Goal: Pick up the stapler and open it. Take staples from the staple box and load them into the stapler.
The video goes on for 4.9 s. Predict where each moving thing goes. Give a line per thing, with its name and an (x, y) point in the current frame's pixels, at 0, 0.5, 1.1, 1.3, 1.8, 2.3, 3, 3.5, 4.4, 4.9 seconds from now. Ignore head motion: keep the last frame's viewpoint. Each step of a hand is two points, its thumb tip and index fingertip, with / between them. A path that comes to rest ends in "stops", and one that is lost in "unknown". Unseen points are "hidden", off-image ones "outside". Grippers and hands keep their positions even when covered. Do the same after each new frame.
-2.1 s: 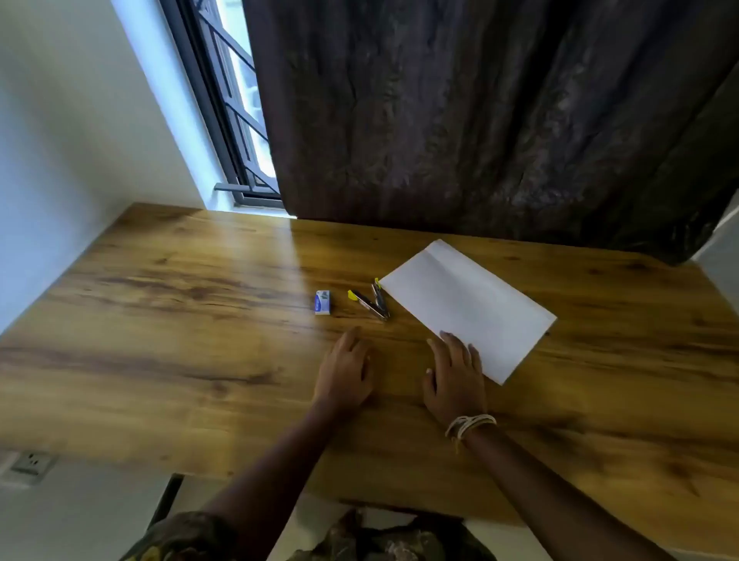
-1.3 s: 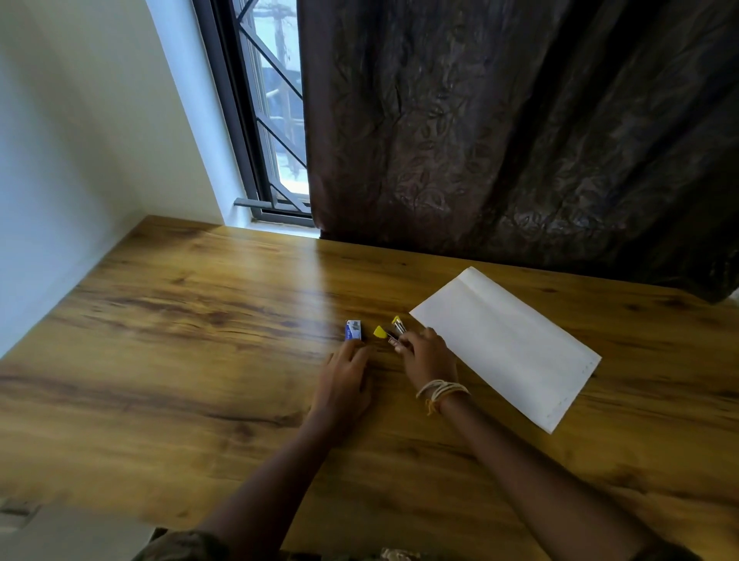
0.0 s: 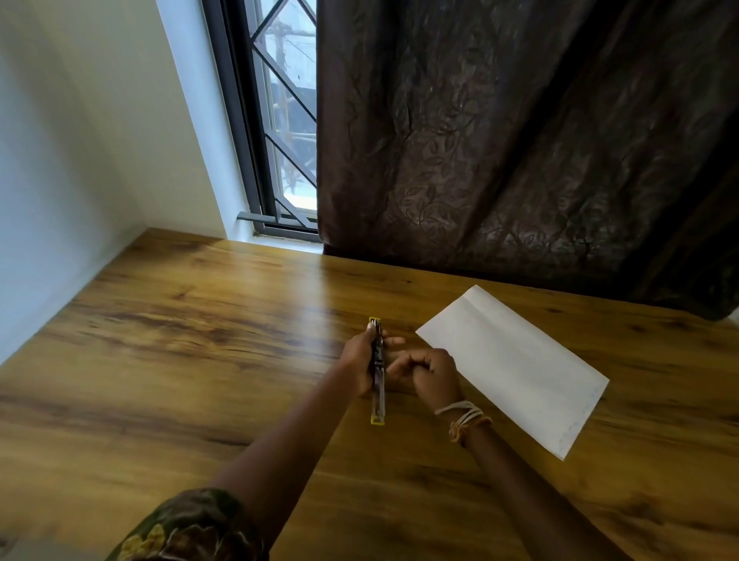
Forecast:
yellow and metal stapler: (378, 370) (385, 406) (397, 421) (394, 420) (393, 410) (397, 418) stops
left hand: (373, 327)/(391, 338) (389, 351)/(393, 371) (398, 365)/(405, 387) (396, 362)/(404, 384) (385, 359)/(402, 376) (394, 369)/(414, 379) (392, 367)/(410, 379) (394, 366)/(413, 376) (392, 365)/(413, 379) (394, 363)/(413, 371)
right hand: (414, 368)/(391, 367) (426, 378)/(406, 365) (415, 373)/(402, 356) (411, 373)/(400, 354) (404, 374)/(393, 369) (399, 392)/(397, 375) (394, 397)/(400, 395) (402, 375)/(407, 362) (414, 371)/(410, 364) (413, 400)/(407, 368)

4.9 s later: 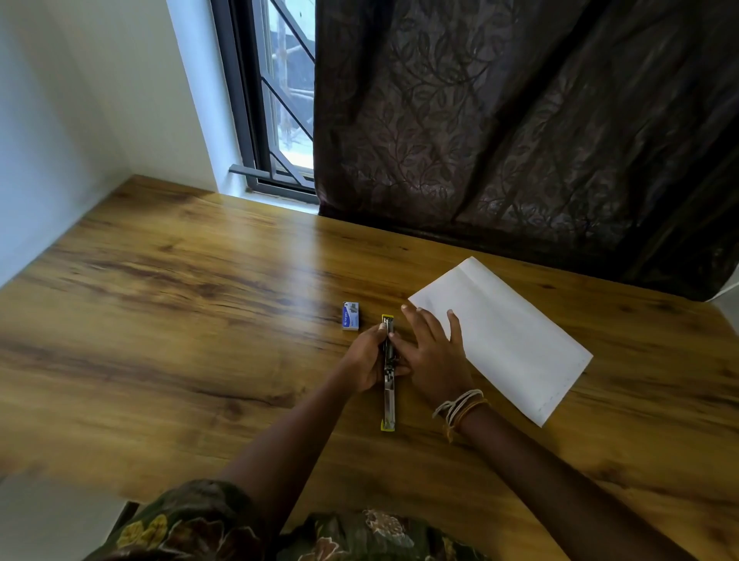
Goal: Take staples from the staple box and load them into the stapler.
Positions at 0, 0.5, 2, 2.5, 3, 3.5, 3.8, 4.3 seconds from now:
yellow and metal stapler: (388, 374) (391, 372) (389, 372) (390, 367) (403, 371) (414, 357) stops
left hand: (385, 327)/(403, 337) (385, 325)/(405, 342) (383, 327)/(404, 342) (381, 329)/(400, 343) (397, 336)/(403, 338) (327, 315)/(329, 322) (321, 315)/(324, 314) (333, 312)/(360, 325)
right hand: (401, 364)/(397, 332) (407, 342)/(400, 333) (395, 324)/(399, 326) (407, 299)/(406, 302) (400, 324)/(401, 322) (398, 313)/(401, 304) (347, 332)/(346, 294) (335, 330)/(340, 301)

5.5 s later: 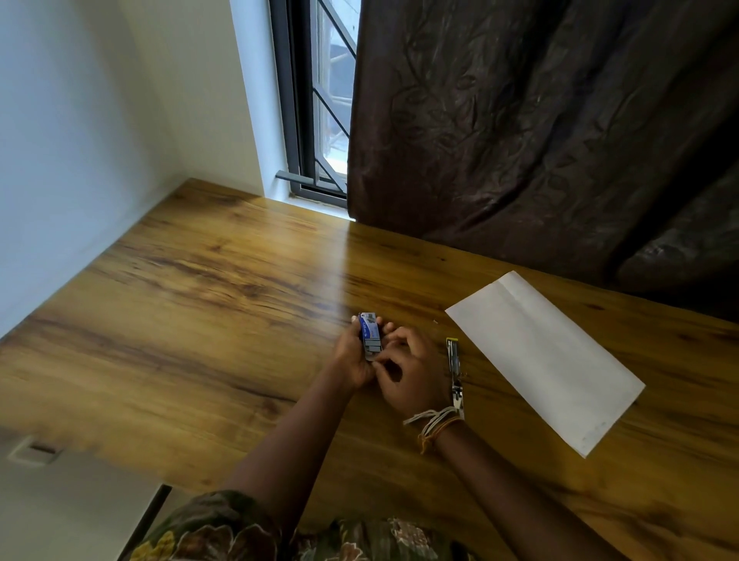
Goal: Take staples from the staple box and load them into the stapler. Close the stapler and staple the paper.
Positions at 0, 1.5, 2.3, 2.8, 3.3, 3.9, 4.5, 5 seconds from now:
yellow and metal stapler: (456, 382) (456, 382) (456, 382) (456, 382) (456, 382) (456, 382) (461, 411) (456, 407)
small blue staple box: (369, 333) (369, 333) (370, 331) (376, 328) (381, 329) (382, 324) (383, 331) (383, 331)
strip of staples: hidden hidden hidden hidden (388, 355) (460, 354) (454, 379) (459, 379)
left hand: (358, 316)/(386, 323) (359, 316)/(387, 324) (358, 315)/(386, 323) (366, 315)/(396, 322) (374, 319)/(367, 314) (402, 349)/(403, 350) (436, 366)/(442, 376) (438, 376)/(463, 387)
right hand: (377, 359)/(380, 356) (382, 345)/(381, 343) (375, 362)/(378, 355) (378, 350)/(377, 344) (386, 353)/(384, 349) (463, 357)/(458, 349) (453, 381)/(452, 381) (493, 393)/(481, 371)

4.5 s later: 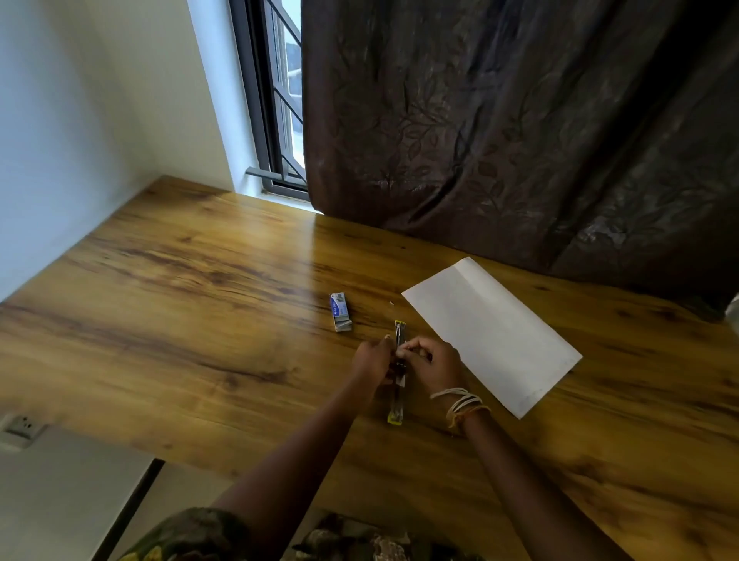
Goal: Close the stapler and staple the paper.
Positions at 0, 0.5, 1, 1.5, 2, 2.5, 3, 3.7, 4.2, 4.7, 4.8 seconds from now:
strip of staples: (401, 350) (406, 351) (411, 353) (415, 354) (408, 347) (403, 344) (398, 345) (399, 341) hidden hidden hidden
left hand: (388, 341)/(394, 351) (390, 351)/(411, 359) (409, 350)/(411, 358) (411, 352)/(414, 358) (413, 350)/(409, 352) (389, 343)/(407, 350) (393, 346)/(408, 350) stops
right hand: (400, 353)/(399, 353) (439, 364)/(428, 345) (426, 349)/(425, 343) (419, 360)/(413, 349) (407, 350)/(411, 349) (401, 352)/(403, 343) (395, 354)/(397, 344) (396, 352)/(400, 345) (403, 344)/(404, 335) (419, 355)/(404, 346) (421, 351)/(411, 340)

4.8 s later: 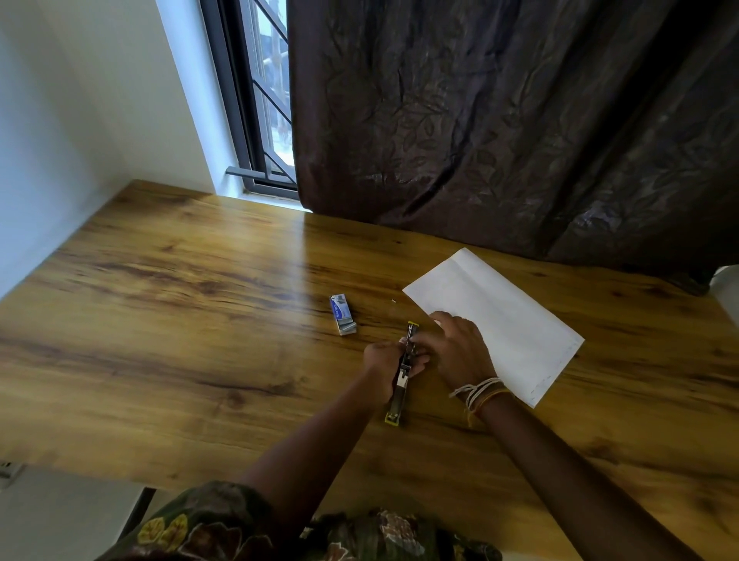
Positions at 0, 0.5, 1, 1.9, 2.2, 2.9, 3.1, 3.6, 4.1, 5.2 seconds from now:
yellow and metal stapler: (403, 374) (410, 359) (411, 358) (428, 340) (426, 336) (482, 360) (527, 358) (563, 372) (586, 366) (551, 390)
white paper: (495, 323) (495, 323) (495, 323) (495, 323) (495, 323) (495, 323) (495, 323) (476, 320) (476, 326) (453, 332)
left hand: (406, 343)/(418, 350) (406, 340)/(414, 347) (410, 341)/(415, 346) (410, 362)/(424, 357) (419, 355)/(418, 359) (465, 370)/(464, 374) (477, 370)/(486, 363) (514, 404)/(505, 369) (524, 402)/(514, 382) (523, 374)/(501, 378)
right hand: (430, 349)/(419, 338) (439, 349)/(427, 325) (409, 337)/(431, 309) (436, 329)/(447, 315) (429, 339)/(429, 318) (478, 346)/(478, 345) (509, 366)/(518, 364) (539, 380)/(557, 377) (542, 373)/(551, 381) (541, 394)/(546, 394)

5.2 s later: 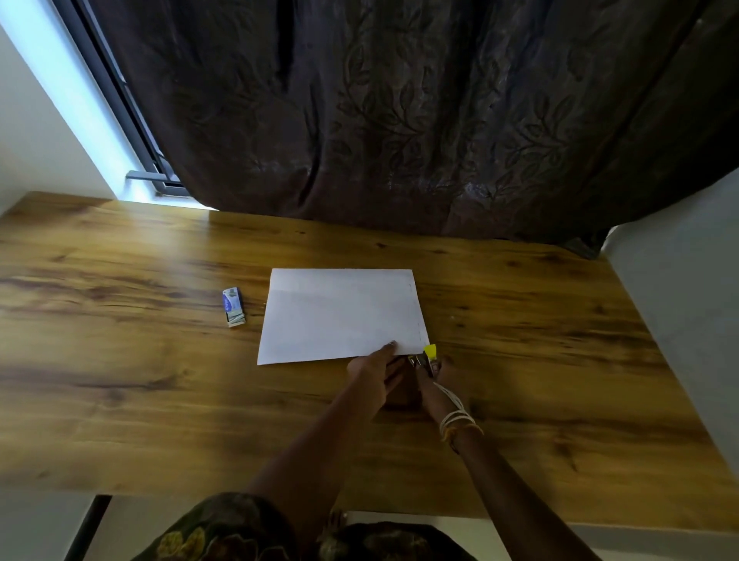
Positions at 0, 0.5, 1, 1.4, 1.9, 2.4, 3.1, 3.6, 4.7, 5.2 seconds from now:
yellow and metal stapler: (426, 359) (422, 349) (417, 353) (415, 367) (415, 365) (412, 366) (415, 367) (408, 368) (409, 368) (465, 355)
right hand: (416, 364)/(423, 363) (406, 349)/(413, 344) (423, 336)/(414, 355) (422, 333)/(398, 364) (414, 334)/(396, 354) (406, 336)/(395, 353) (410, 340)/(398, 354) (402, 342)/(390, 353) (400, 342)/(393, 361) (442, 348)/(453, 353)

